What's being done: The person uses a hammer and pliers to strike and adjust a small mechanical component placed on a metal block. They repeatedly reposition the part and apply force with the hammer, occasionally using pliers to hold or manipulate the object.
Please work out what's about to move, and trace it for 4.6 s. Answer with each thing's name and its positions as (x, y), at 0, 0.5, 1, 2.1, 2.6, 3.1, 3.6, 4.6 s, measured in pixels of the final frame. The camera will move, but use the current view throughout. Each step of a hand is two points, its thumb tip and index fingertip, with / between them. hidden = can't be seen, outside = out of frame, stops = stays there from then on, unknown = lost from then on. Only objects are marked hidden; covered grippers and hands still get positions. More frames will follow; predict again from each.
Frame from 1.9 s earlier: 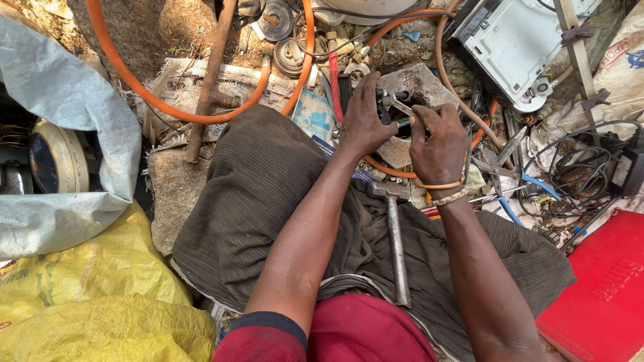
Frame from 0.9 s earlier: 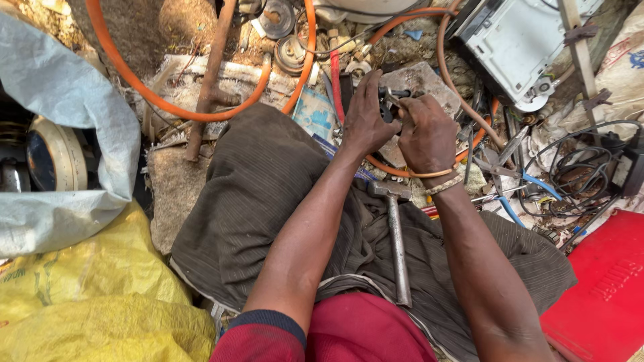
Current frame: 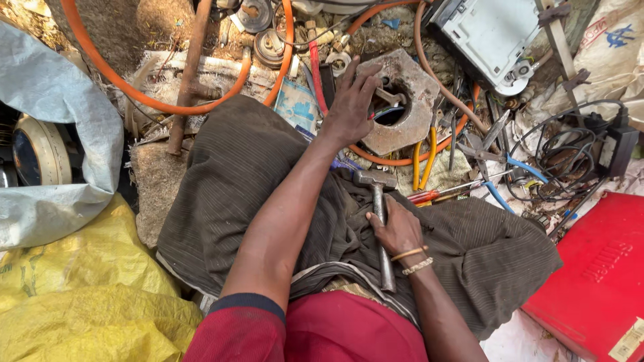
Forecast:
steel hammer with metal handle: (380, 221) (414, 212) (436, 144) (418, 169) (453, 174) (425, 169) (443, 161) (393, 142)
small silver wrench: (388, 98) (385, 98) (387, 100) (387, 108) (387, 114) (385, 106) (394, 103) (384, 95)
black mechanical component with bent tube: (382, 96) (378, 97) (380, 96) (384, 92) (386, 92) (385, 89) (375, 82) (372, 78)
left hand: (363, 113)/(378, 83) (367, 117)/(375, 76) (367, 118)/(376, 81) (379, 81)/(381, 82) (380, 90)/(381, 68) (375, 81)/(372, 56) (382, 80)/(368, 69) (377, 73)/(368, 69)
right hand: (369, 215)/(385, 197) (406, 203)/(409, 184) (425, 145)/(432, 134) (408, 171)/(426, 144) (435, 178)/(441, 164) (403, 166)/(414, 151) (439, 171)/(445, 158) (401, 149)/(413, 135)

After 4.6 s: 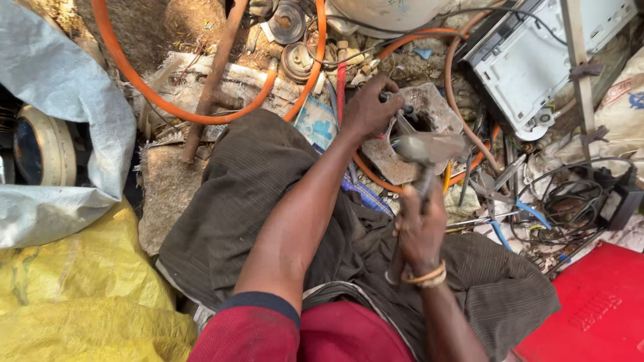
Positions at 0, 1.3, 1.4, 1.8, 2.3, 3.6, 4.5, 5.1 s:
steel hammer with metal handle: (421, 189) (507, 186) (505, 206) (431, 195) (405, 214) (541, 179) (493, 190) (412, 209)
small silver wrench: (404, 123) (403, 118) (409, 123) (404, 134) (396, 148) (415, 121) (414, 139) (405, 138)
black mechanical component with bent tube: (394, 104) (392, 111) (398, 111) (397, 115) (398, 120) (403, 123) (402, 121) (409, 121)
left hand: (401, 100)/(392, 94) (400, 95)/(390, 89) (403, 98)/(395, 98) (404, 107)/(396, 103) (405, 122)/(405, 105) (406, 97)/(404, 97) (410, 104)/(407, 98) (407, 104)/(406, 102)
right hand: (421, 189)/(434, 174) (491, 191)/(510, 164) (492, 208)/(512, 176) (422, 196)/(434, 175) (397, 207)/(401, 198) (521, 182)/(527, 170) (478, 196)/(475, 196) (400, 206)/(404, 198)

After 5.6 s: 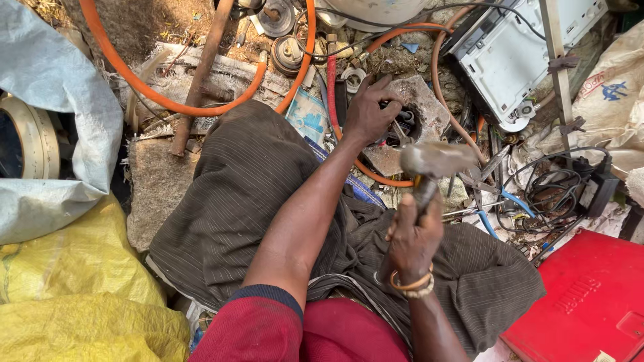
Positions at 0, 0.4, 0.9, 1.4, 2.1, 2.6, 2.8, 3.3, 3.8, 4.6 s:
steel hammer with metal handle: (421, 199) (565, 251) (507, 220) (524, 223) (402, 202) (373, 238) (370, 244) stops
small silver wrench: (399, 132) (403, 131) (402, 125) (406, 127) (392, 135) (389, 125) (388, 124) (395, 133) (422, 150) (414, 132)
black mechanical component with bent tube: (396, 114) (399, 113) (399, 110) (401, 112) (399, 111) (385, 114) (381, 115) (378, 111) (384, 116) (382, 118)
left hand: (397, 106)/(400, 106) (403, 103)/(405, 101) (403, 99)/(398, 76) (405, 99)/(401, 81) (406, 108)/(411, 76) (382, 101)/(379, 81) (378, 133)/(376, 83) (381, 133)/(372, 88) (373, 136)/(384, 95) (369, 139)/(385, 98)
right hand: (410, 195)/(423, 176) (553, 252)/(520, 232) (492, 217)/(488, 209) (503, 228)/(522, 207) (395, 198)/(397, 195) (368, 226)/(374, 211) (384, 195)/(409, 171) (407, 144)/(411, 137) (433, 159)/(433, 154) (427, 138)/(426, 135)

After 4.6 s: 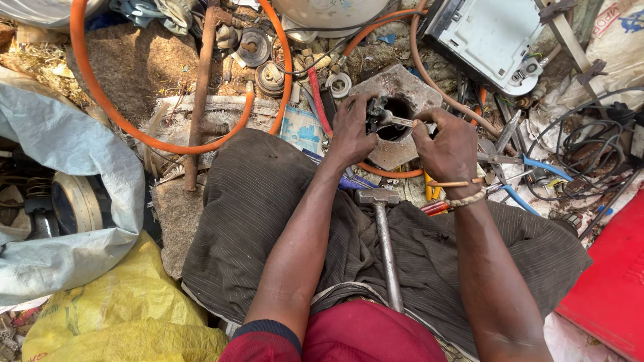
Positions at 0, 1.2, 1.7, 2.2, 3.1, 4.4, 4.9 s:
small silver wrench: (404, 122) hidden (399, 136) (398, 131) (437, 173) (422, 136) (423, 143)
black mechanical component with bent tube: (376, 114) (357, 98) (387, 125) (388, 122) (391, 136) (373, 104) (381, 118)
left hand: (369, 137)/(374, 94) (380, 105)/(358, 83) (394, 139)/(377, 118) (393, 133)/(376, 89) (398, 106)/(396, 92) (357, 132)/(346, 142) (353, 136)/(339, 129)
right hand: (419, 124)/(419, 121) (367, 91)/(380, 88) (408, 146)/(412, 135) (411, 142)/(415, 135) (449, 183)/(461, 177) (440, 146)/(452, 141) (441, 148)/(451, 143)

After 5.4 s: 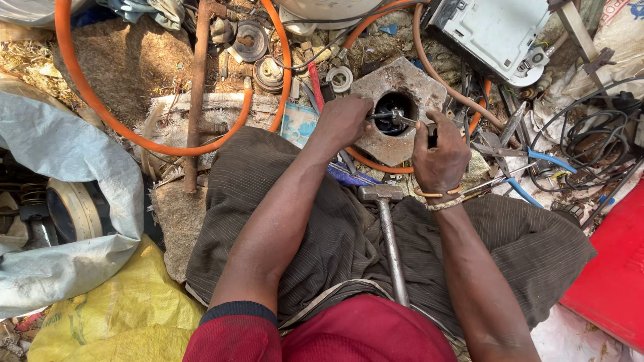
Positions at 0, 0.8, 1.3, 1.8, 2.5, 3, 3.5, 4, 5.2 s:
left hand: (368, 126)/(362, 115) (367, 120)/(361, 110) (364, 116)/(360, 112) (364, 116)/(364, 113) (365, 118)/(366, 117) (378, 133)/(374, 122) stops
right hand: (422, 124)/(432, 115) (403, 133)/(412, 134) (420, 128)/(427, 120) (418, 129)/(420, 122) (423, 126)/(424, 125) (421, 146)/(416, 134) (432, 129)/(421, 124) (430, 118)/(416, 114) (437, 118)/(425, 120)

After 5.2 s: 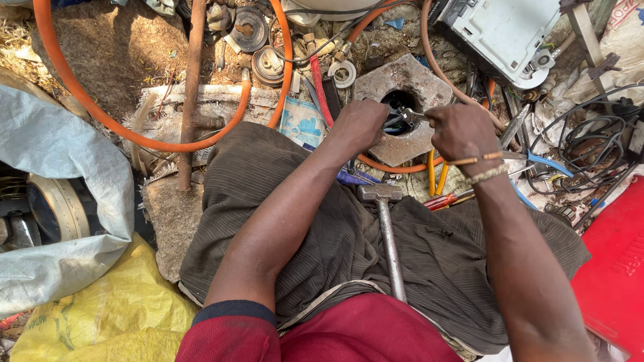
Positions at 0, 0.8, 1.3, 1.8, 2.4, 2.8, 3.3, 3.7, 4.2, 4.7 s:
steel hammer with metal handle: (388, 234) (388, 234) (388, 234) (388, 234) (405, 236) (465, 215) (497, 201) (524, 204) (483, 198) (452, 207)
small silver wrench: (419, 116) (414, 128) (413, 120) (425, 128) (428, 137) (429, 136) (427, 137) (425, 139) (424, 140) (421, 143)
black mechanical component with bent tube: (393, 118) (395, 117) (396, 117) (397, 116) (401, 98) stops
left hand: (377, 125)/(378, 119) (378, 124)/(378, 118) (386, 125)/(383, 116) (385, 139)/(384, 114) (419, 125)/(415, 115) (416, 125)/(416, 110) (414, 126)/(409, 119) (414, 127)/(413, 111) (412, 127)/(411, 111) (410, 126)/(408, 114)
right hand: (439, 118)/(427, 119) (415, 133)/(417, 129) (421, 122)/(422, 123) (447, 147)/(460, 136) (389, 210)/(385, 200) (450, 204)/(485, 189) (477, 195)/(512, 173) (496, 203)/(535, 181) (456, 192)/(486, 171) (434, 201)/(456, 182)

